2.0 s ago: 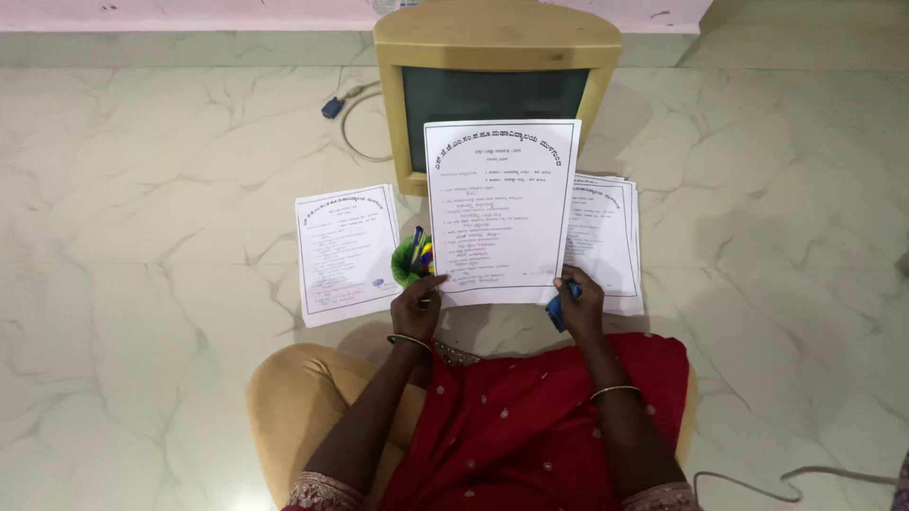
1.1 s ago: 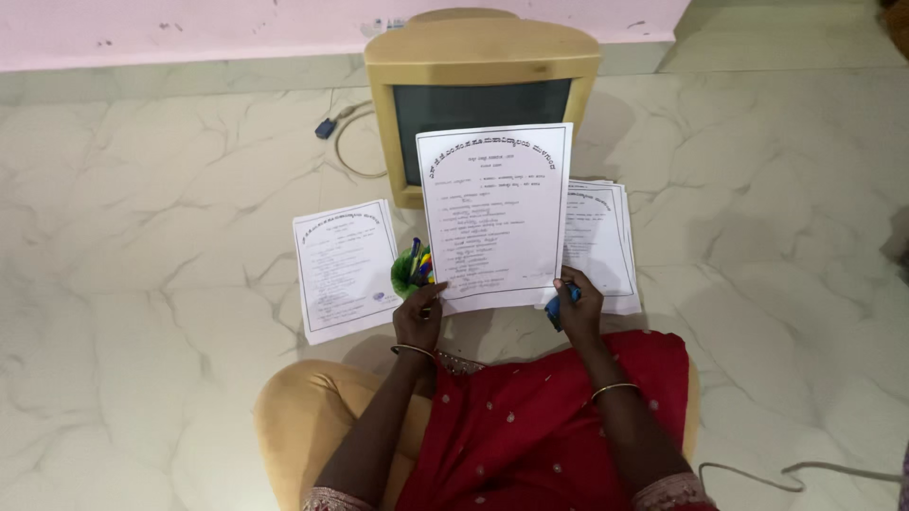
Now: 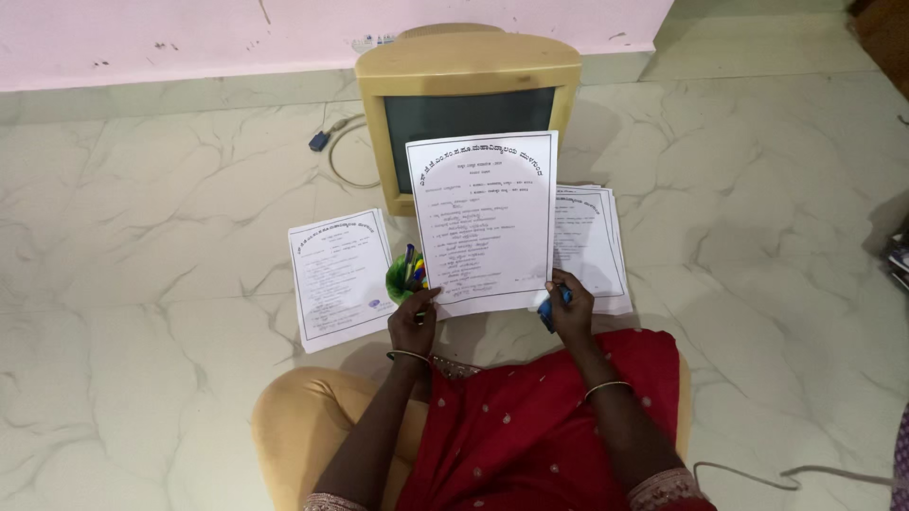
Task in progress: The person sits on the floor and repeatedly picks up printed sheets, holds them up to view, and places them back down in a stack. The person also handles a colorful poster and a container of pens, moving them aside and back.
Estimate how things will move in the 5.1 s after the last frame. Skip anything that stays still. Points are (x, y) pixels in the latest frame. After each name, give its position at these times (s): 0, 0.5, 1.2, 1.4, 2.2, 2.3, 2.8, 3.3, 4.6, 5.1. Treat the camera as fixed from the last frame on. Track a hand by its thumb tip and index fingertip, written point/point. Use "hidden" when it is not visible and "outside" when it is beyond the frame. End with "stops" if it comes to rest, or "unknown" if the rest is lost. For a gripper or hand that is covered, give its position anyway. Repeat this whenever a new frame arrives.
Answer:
printed sheet with black border: (486, 223) (487, 224) (485, 224) (485, 224) (484, 224) (484, 223) (483, 223) (590, 186) (561, 251) (561, 251)
small blue stapler: (551, 309) (552, 310) (550, 310) (549, 310) (549, 309) (549, 309) (549, 309) (626, 286) (619, 313) (621, 308)
left hand: (433, 305)/(435, 288) (431, 305)/(435, 288) (432, 306)/(433, 289) (432, 307)/(434, 289) (432, 306)/(433, 289) (431, 305)/(433, 288) (433, 305)/(434, 289) (433, 306)/(435, 289) (332, 330)/(298, 319) (301, 318)/(293, 319)
right hand: (547, 283)/(549, 272) (547, 283)/(550, 272) (546, 283)/(549, 272) (546, 283)/(549, 271) (546, 282)/(549, 271) (546, 283)/(548, 271) (546, 283)/(548, 271) (636, 261)/(641, 254) (624, 284)/(621, 283) (631, 282)/(632, 273)

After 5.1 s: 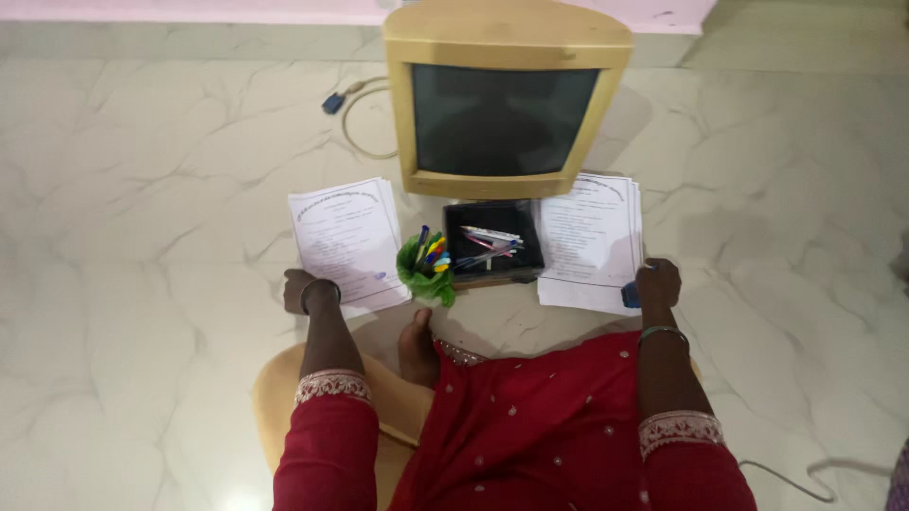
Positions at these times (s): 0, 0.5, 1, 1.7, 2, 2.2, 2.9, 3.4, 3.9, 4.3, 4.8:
printed sheet with purple seal: (349, 247) (338, 242) (328, 235) (297, 177) (276, 150) (296, 142) (468, 207) (471, 209) (478, 208) (478, 208) (485, 203)
small blue stapler: (632, 294) (622, 285) (616, 275) (610, 270) (611, 269) (614, 272) (593, 279) (540, 304) (543, 303) (549, 300) (552, 297)
left hand: (306, 279)/(298, 281) (298, 270)/(289, 266) (296, 264)/(296, 264) (281, 237)/(275, 230) (277, 229)/(269, 225) (300, 228)/(291, 223) (408, 258)/(403, 252) (410, 261)/(407, 255) (413, 263)/(409, 255) (418, 268)/(413, 257) (430, 269)/(420, 247)
right hand: (646, 269)/(648, 259) (634, 256)/(635, 251) (624, 246)/(626, 242) (618, 243)/(619, 238) (619, 240)/(619, 236) (617, 239)/(616, 239) (585, 259)/(585, 242) (533, 270)/(526, 271) (521, 278)/(525, 275) (530, 277)/(532, 270) (537, 273)/(542, 268)

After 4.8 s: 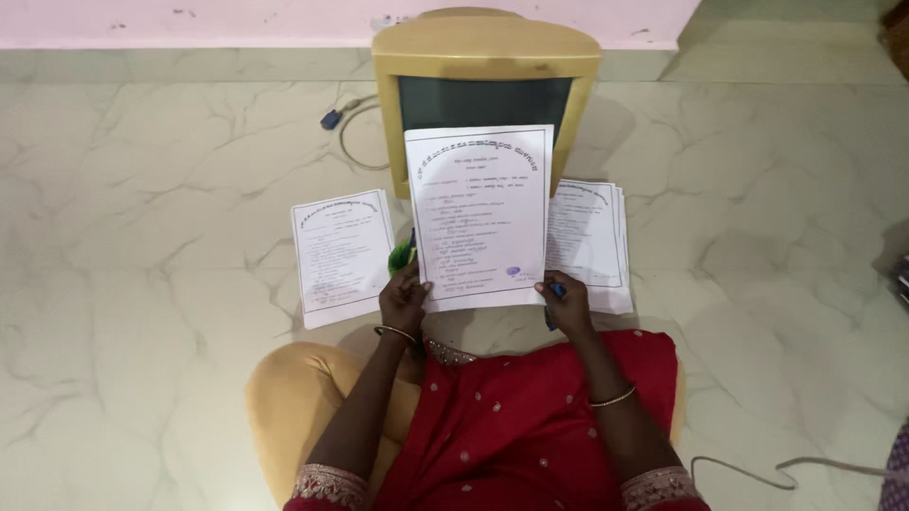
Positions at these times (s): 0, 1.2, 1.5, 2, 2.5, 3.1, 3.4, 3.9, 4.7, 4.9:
printed sheet with purple seal: (481, 217) (484, 216) (485, 217) (488, 214) (500, 207) (491, 197) (486, 198) (483, 209) (483, 218) (483, 220)
left hand: (429, 284)/(419, 263) (430, 289)/(418, 261) (435, 291)/(418, 260) (434, 290)/(419, 260) (440, 303)/(449, 310) (474, 369)/(445, 376) (498, 368)/(491, 362) (516, 370)/(497, 371) (434, 300)/(422, 270) (434, 302)/(422, 271)

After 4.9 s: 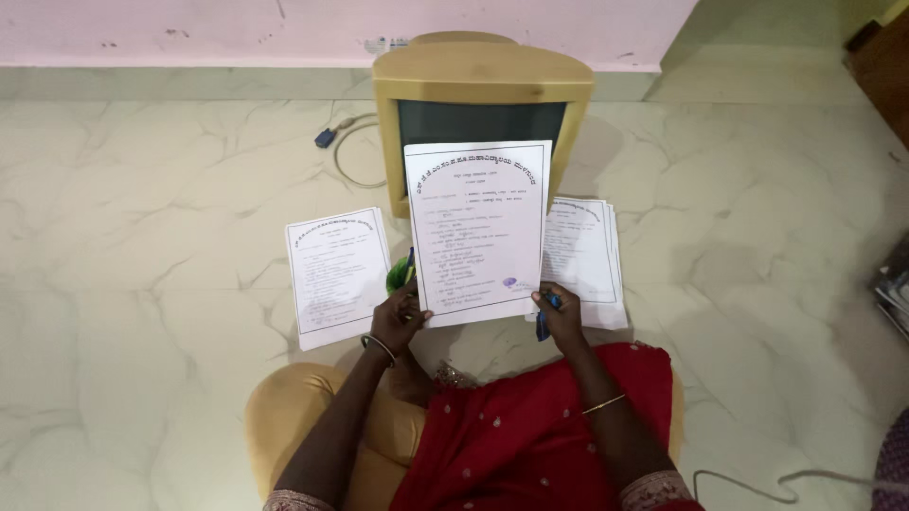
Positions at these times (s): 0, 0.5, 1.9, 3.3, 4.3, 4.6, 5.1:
small blue stapler: (544, 319) (536, 322) (530, 323) stops

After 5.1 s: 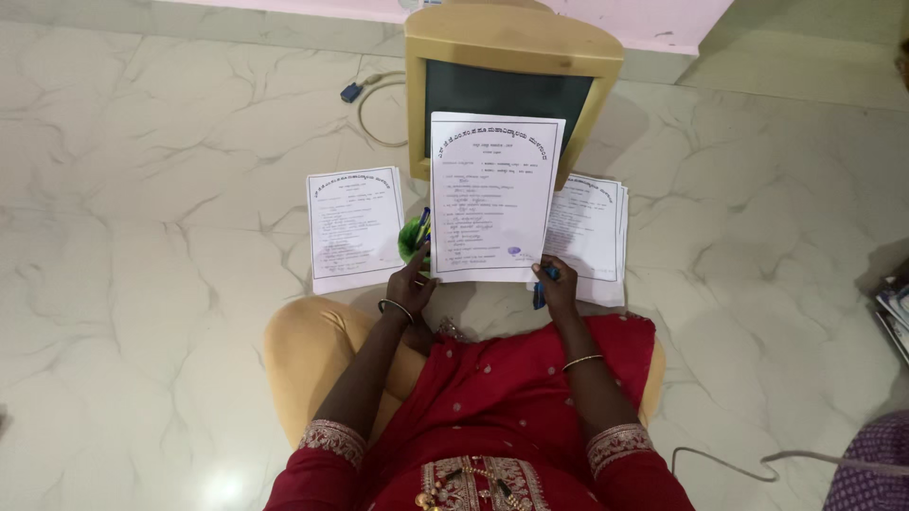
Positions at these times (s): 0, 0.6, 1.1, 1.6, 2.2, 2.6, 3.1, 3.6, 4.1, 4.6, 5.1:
printed sheet with purple seal: (491, 197) (493, 197) (497, 194) (635, 225) (595, 244) (594, 234) stops
printed sheet with black border: (355, 229) (355, 229) (355, 229) (355, 229) (355, 229) (355, 229) (359, 220) (354, 217) (350, 212) (311, 154) (480, 198)
small blue stapler: (540, 290) (541, 290) (545, 289) (636, 295) (626, 307) (626, 309) (625, 305) (620, 297) (615, 291) (618, 286) (591, 288)
left hand: (438, 282)/(426, 241) (438, 280)/(426, 240) (435, 280)/(428, 244) (430, 277)/(424, 242) (334, 262)/(313, 252) (363, 280)/(316, 257) (328, 263)/(326, 262) (320, 252)/(319, 251) (315, 244)/(308, 241) (288, 230)/(286, 212) (402, 252)/(396, 242)
right hand: (533, 265)/(535, 260) (534, 266)/(535, 259) (541, 263)/(542, 256) (644, 262)/(647, 261) (641, 286)/(643, 290) (640, 287)/(642, 294) (638, 276)/(638, 287) (638, 266)/(632, 279) (633, 257)/(629, 262) (632, 259)/(629, 253) (593, 255)/(584, 248)

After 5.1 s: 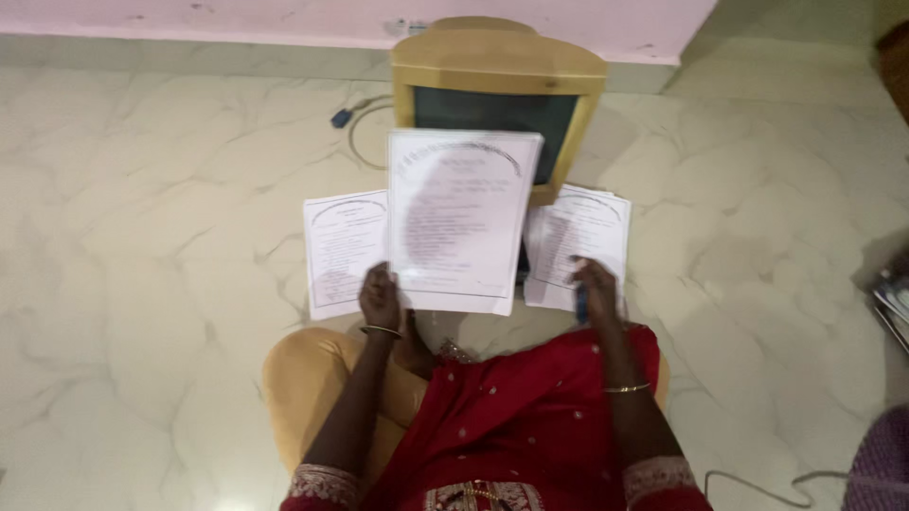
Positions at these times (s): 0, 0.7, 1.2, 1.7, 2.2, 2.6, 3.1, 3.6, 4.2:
printed sheet with black border: (460, 221) (499, 239) (500, 244) (489, 235) (476, 226) stops
small blue stapler: (581, 301) (547, 328) (548, 330) (537, 327) stops
left hand: (392, 275)/(386, 265) (441, 296)/(437, 285) (446, 305)/(439, 292) (437, 304)/(432, 292) stops
right hand: (580, 268)/(572, 261) (530, 301)/(535, 296) (539, 299)/(538, 295) (524, 300)/(526, 293) (530, 296)/(530, 293) stops

